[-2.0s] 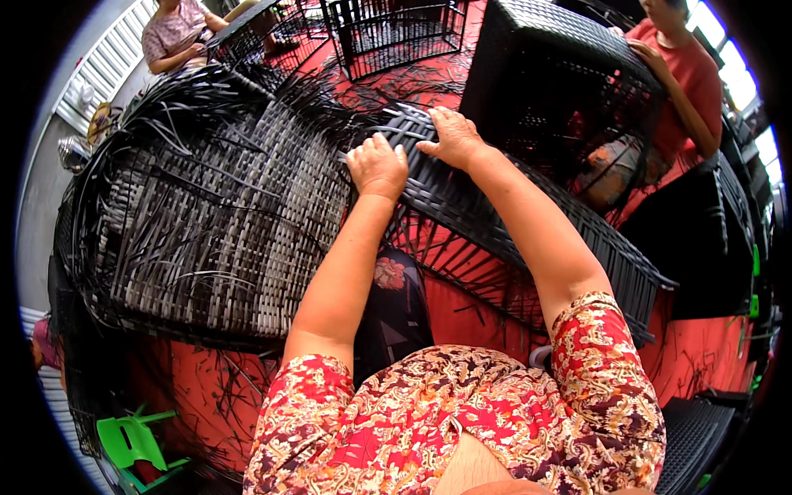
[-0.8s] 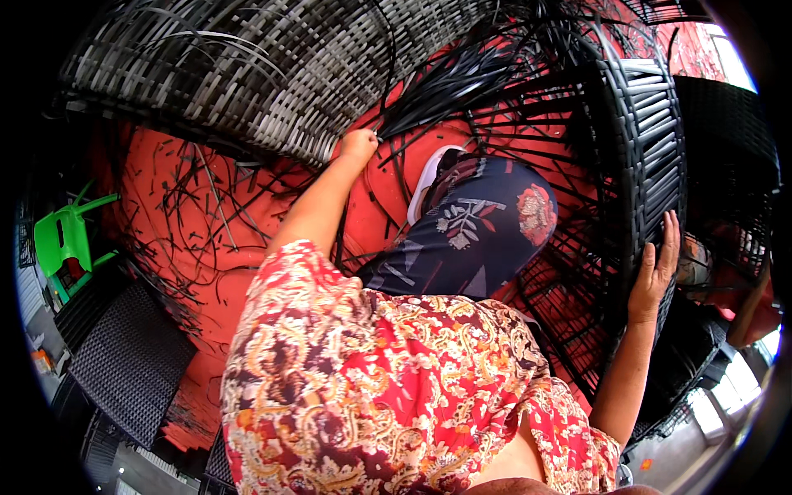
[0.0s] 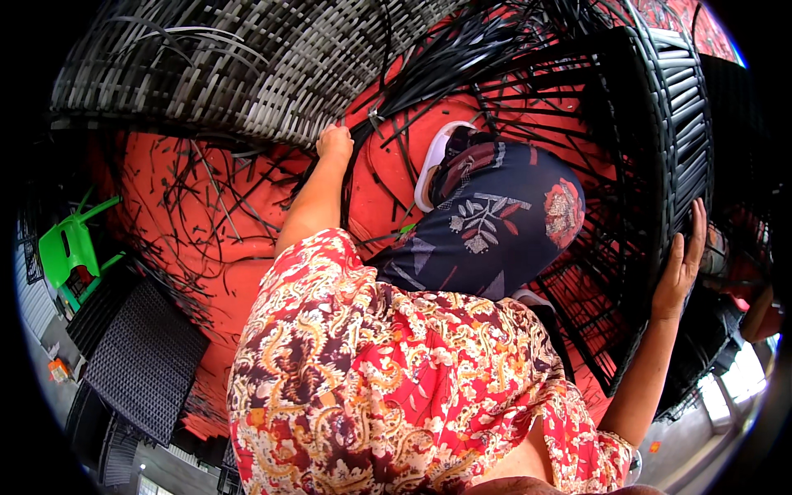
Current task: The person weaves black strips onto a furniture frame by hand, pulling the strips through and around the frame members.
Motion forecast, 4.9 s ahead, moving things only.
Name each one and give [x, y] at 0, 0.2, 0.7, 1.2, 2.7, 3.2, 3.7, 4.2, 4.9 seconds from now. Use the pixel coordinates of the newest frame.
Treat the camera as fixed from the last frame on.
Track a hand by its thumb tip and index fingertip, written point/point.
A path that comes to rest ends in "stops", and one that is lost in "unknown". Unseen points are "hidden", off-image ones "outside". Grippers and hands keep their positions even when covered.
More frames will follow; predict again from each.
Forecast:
long black weaving strip: hidden hidden hidden hidden [163, 276] [671, 320] [616, 380] [639, 323] [616, 320]
left hand: [350, 142]/[346, 139] [352, 139]/[349, 139] [343, 134]/[343, 135] [349, 146]/[341, 138] [133, 207]/[134, 222] [641, 315]/[628, 319] [640, 340]/[654, 309] [649, 334]/[640, 343] [589, 357]/[584, 353]

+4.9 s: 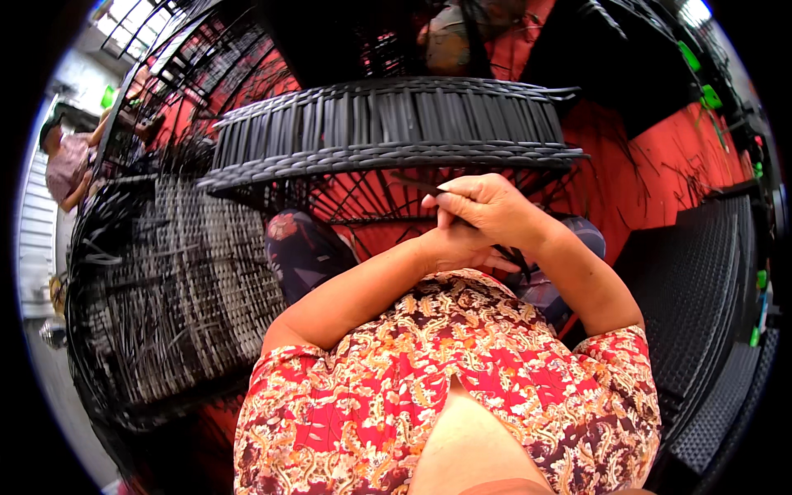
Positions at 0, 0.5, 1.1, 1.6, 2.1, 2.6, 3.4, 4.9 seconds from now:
long black weaving strip: [443, 198] [475, 213] [650, 216] [552, 124] [548, 114] [536, 121] [532, 130] [500, 122]
left hand: [506, 235]/[523, 234] [466, 202]/[471, 204] [504, 118]/[505, 118] [538, 114]/[530, 118] [534, 116]/[525, 114] [535, 111]/[527, 108] [528, 132]/[522, 128] [488, 116]/[482, 122]
right hand: [437, 198]/[432, 209] [486, 219]/[488, 222] [707, 153]/[703, 152] [597, 102]/[592, 107] [570, 112]/[566, 121] [544, 131]/[544, 139] [539, 130]/[540, 135] [521, 115]/[526, 128]

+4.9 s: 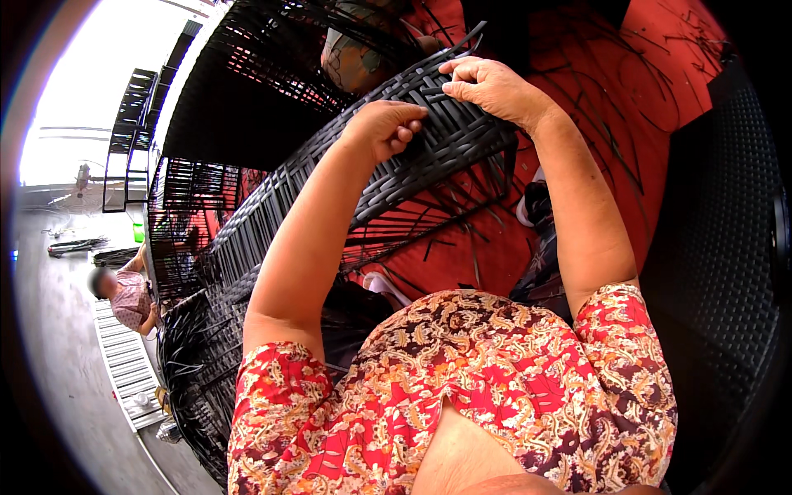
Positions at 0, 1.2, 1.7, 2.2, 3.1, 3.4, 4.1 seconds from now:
long black weaving strip: [436, 106] [435, 112] [436, 121] [417, 119] [408, 124] [408, 133] [407, 139]
left hand: [423, 106]/[421, 116] [428, 110]/[428, 113] [435, 126]/[429, 127] [415, 127]/[412, 125] [394, 125]/[391, 129] [395, 130]/[397, 129] [405, 143]/[400, 142]
right hand: [447, 88]/[462, 97] [443, 111]/[454, 112] [443, 115]/[455, 115] [424, 113]/[419, 105] [418, 116]/[431, 119] [418, 127]/[425, 127] [415, 131]/[426, 129]

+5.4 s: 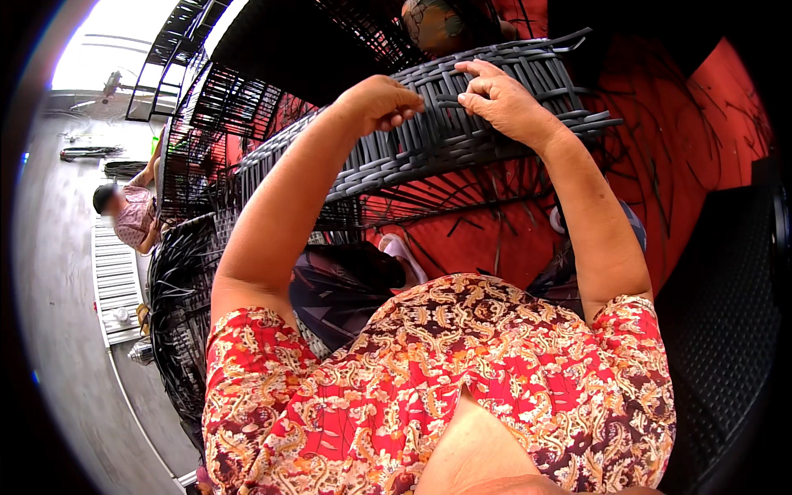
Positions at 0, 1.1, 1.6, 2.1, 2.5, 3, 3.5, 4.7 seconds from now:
long black weaving strip: [443, 103] [446, 111] [451, 120] [449, 119] [418, 120] [419, 104] [417, 108] [426, 127]
left hand: [426, 99]/[423, 108] [435, 107]/[434, 107] [446, 126]/[442, 119] [443, 119]/[437, 117] [409, 120]/[406, 119] [405, 103]/[403, 109] [409, 111]/[395, 112] [420, 129]/[418, 127]
right hand: [461, 100]/[474, 111] [460, 109]/[464, 107] [459, 112]/[462, 109] [458, 112]/[464, 108] [426, 116]/[434, 116] [432, 102]/[445, 115] [429, 102]/[442, 113] [433, 118]/[436, 114]

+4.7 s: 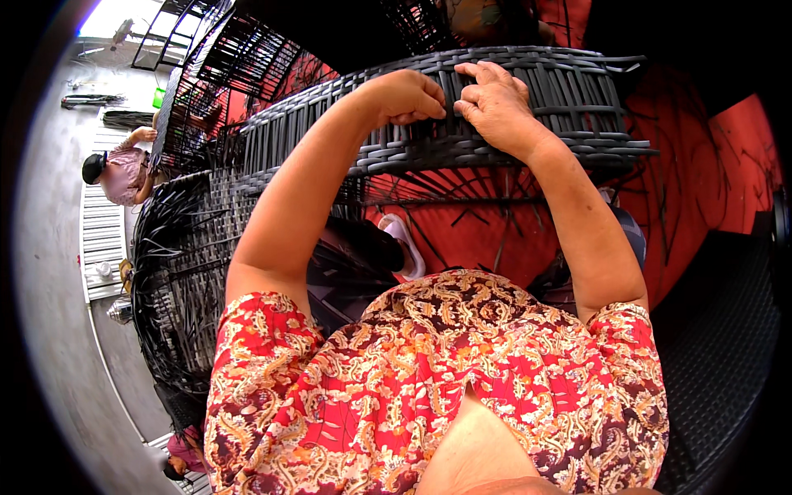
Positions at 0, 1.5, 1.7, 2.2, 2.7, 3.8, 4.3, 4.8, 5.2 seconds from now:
long black weaving strip: [450, 113] [463, 102] [469, 98] [467, 105] [454, 110] [434, 105] [436, 106] [436, 107] [438, 98]
left hand: [444, 114]/[442, 111] [445, 97]/[451, 105] [446, 93]/[457, 97] [451, 102]/[465, 96] [433, 113]/[438, 112] [423, 106]/[414, 118] [426, 113]/[417, 110] [431, 113]/[419, 118] [423, 107]/[428, 109]
right hand: [460, 105]/[463, 102] [476, 98]/[483, 111] [481, 96]/[487, 106] [473, 110]/[481, 111] [463, 105]/[466, 96] [441, 98]/[450, 110] [439, 99]/[448, 108] [436, 102]/[448, 109] [446, 98]/[458, 108]

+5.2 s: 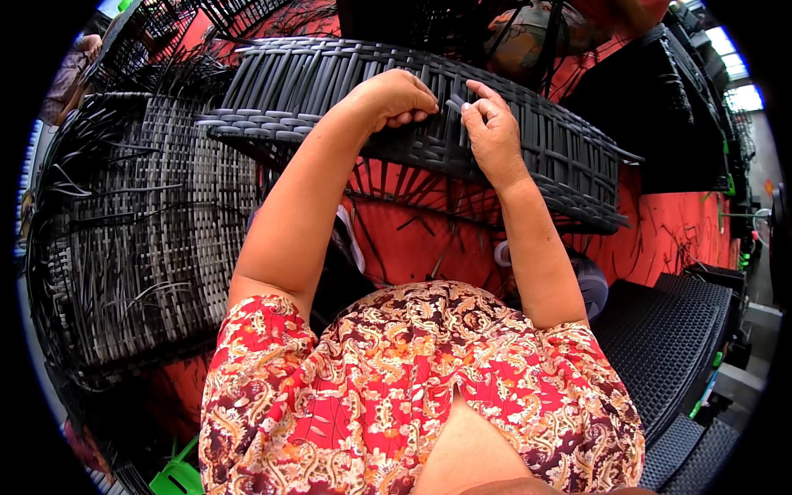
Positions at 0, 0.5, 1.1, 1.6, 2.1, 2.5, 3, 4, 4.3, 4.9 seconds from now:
long black weaving strip: [453, 105] [445, 108] [442, 111] [412, 99] [421, 92] [424, 98] [433, 91] [420, 107] [419, 105] [395, 81]
left hand: [435, 107]/[434, 110] [435, 110]/[442, 100] [436, 116]/[438, 113] [403, 99]/[408, 95] [416, 98]/[403, 103] [414, 106]/[396, 108] [413, 91]/[406, 93] [404, 108]/[402, 108] [400, 106]/[400, 102] [373, 69]/[372, 73]
right hand: [463, 109]/[467, 122] [450, 113]/[453, 116] [448, 114]/[454, 112] [420, 108]/[422, 99] [435, 100]/[435, 108] [434, 98]/[434, 107] [445, 94]/[443, 108] [423, 111]/[432, 108] [426, 105]/[430, 96] [410, 87]/[410, 99]

